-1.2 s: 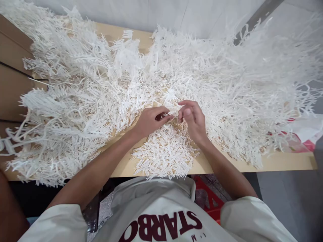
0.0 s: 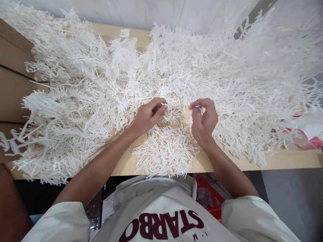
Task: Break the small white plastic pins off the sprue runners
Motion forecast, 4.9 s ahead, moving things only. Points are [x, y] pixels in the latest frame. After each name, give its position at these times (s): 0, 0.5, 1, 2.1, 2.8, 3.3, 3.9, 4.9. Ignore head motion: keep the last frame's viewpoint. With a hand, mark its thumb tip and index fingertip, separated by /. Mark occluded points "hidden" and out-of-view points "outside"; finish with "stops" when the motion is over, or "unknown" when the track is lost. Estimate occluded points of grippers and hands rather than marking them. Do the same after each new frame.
white plastic sprue runner with pins: [167, 108] [170, 114] [167, 114] [170, 111] [169, 112] [169, 114] [165, 116] [168, 115]
left hand: [167, 109]/[167, 106] [169, 118]/[170, 114] [169, 113]/[167, 114] [172, 118]/[169, 109] [169, 113]/[168, 112] [170, 114]/[168, 115] [166, 109]/[162, 111] [171, 114]/[167, 116]
right hand: [194, 110]/[188, 111] [175, 116]/[174, 115] [177, 129]/[176, 132] [178, 113]/[171, 105] [171, 116]/[171, 114] [170, 120]/[171, 119] [169, 126]/[169, 127] [168, 119]/[169, 121]

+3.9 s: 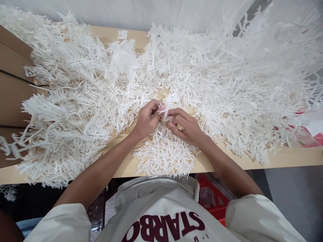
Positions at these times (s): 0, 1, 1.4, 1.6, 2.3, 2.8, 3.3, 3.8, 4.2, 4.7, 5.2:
white plastic sprue runner with pins: [165, 116] [168, 115] [164, 120] [160, 118] [159, 119] [161, 115] [165, 112] [172, 115] stops
left hand: [166, 109]/[161, 111] [171, 114]/[167, 116] [167, 109]/[164, 111] [161, 103]/[159, 106] [164, 105]/[160, 107] [148, 94]/[149, 99] [163, 105]/[157, 100] [170, 114]/[170, 110] [170, 119]/[170, 116] [171, 116]/[170, 114] [171, 117]/[168, 114]
right hand: [170, 126]/[169, 127] [168, 119]/[169, 121] [169, 121]/[169, 123] [172, 120]/[168, 121] [169, 124]/[166, 127] [190, 105]/[187, 98] [175, 114]/[172, 112] [177, 112]/[178, 111] [179, 114]/[181, 111] [178, 112]/[178, 105] [175, 113]/[175, 113]

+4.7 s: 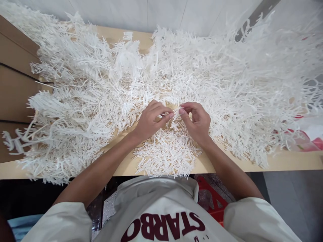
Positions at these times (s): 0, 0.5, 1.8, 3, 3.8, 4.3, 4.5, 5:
white plastic sprue runner with pins: [175, 115] [174, 116] [171, 117] [171, 114] [171, 118] [168, 121] [163, 114] [167, 119]
left hand: [173, 117]/[173, 115] [173, 118]/[170, 114] [171, 118]/[171, 117] [171, 115]/[171, 115] [170, 112]/[168, 115] [172, 117]/[168, 122] [169, 108]/[165, 114] [172, 115]/[168, 120]
right hand: [181, 113]/[180, 107] [178, 113]/[177, 114] [179, 111]/[177, 112] [176, 112]/[175, 108] [174, 124]/[182, 127] [173, 128]/[176, 134] [165, 142]/[169, 143] [172, 124]/[175, 128]

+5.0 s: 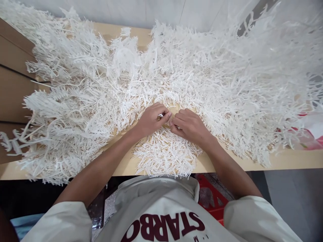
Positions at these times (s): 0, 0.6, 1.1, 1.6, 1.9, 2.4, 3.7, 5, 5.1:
white plastic sprue runner with pins: [167, 118] [166, 115] [163, 113] [158, 110] [165, 108] [167, 109] [169, 114] [159, 118] [156, 112]
left hand: [172, 114]/[168, 119] [170, 109]/[166, 114] [168, 106]/[165, 111] [164, 102]/[161, 109] [164, 101]/[163, 107] [163, 103]/[164, 103] [169, 115]/[170, 111] [165, 108]/[164, 110] [161, 102]/[160, 105]
right hand: [172, 123]/[175, 127] [172, 119]/[174, 118] [168, 127]/[170, 123] [165, 138]/[167, 141] [175, 114]/[174, 105] [174, 113]/[174, 107] [177, 117]/[174, 109] [170, 133]/[177, 141] [165, 141]/[169, 144]

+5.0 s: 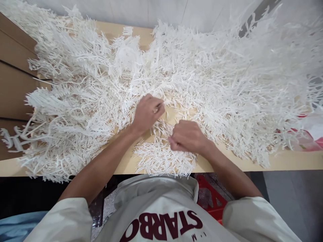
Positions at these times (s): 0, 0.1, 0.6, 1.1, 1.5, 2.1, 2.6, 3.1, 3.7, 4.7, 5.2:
white plastic sprue runner with pins: [161, 118] [158, 111] [172, 116] [170, 116] [150, 113] [172, 117] [157, 120] [171, 114] [159, 113] [168, 116] [161, 113]
left hand: [167, 107]/[166, 109] [163, 102]/[162, 105] [170, 117]/[171, 115] [171, 116]/[170, 116] [156, 95]/[156, 99] [172, 118]/[170, 119] [161, 101]/[161, 106] [171, 111]/[170, 112] [161, 100]/[161, 102] [171, 111]/[168, 115] [160, 94]/[162, 100]
right hand: [171, 133]/[178, 141] [166, 140]/[171, 143] [175, 113]/[179, 120] [174, 115]/[181, 122] [165, 134]/[170, 138] [174, 119]/[179, 123] [169, 131]/[177, 136] [172, 117]/[171, 111] [171, 133]/[172, 137] [172, 119]/[173, 121] [174, 125]/[170, 124]

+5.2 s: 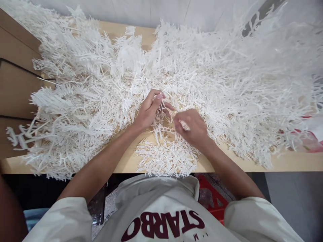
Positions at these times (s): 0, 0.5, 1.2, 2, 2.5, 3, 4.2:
white plastic sprue runner with pins: [161, 113] [162, 108] [147, 90] [166, 104] [163, 105] [164, 109] [156, 97]
tangled white plastic sprue cluster: hidden [182, 102] [183, 107] [179, 96] [176, 101] [175, 105] [165, 96]
left hand: [162, 94]/[163, 99] [158, 91]/[166, 93] [143, 82]/[146, 84] [178, 123]/[174, 95] [170, 108]/[169, 99] [169, 105]/[167, 100] [162, 96]/[157, 95]
right hand: [175, 124]/[171, 124] [170, 118]/[170, 117] [189, 110]/[197, 96] [184, 119]/[180, 117] [185, 115]/[190, 102] [175, 120]/[176, 120] [181, 112]/[181, 102]

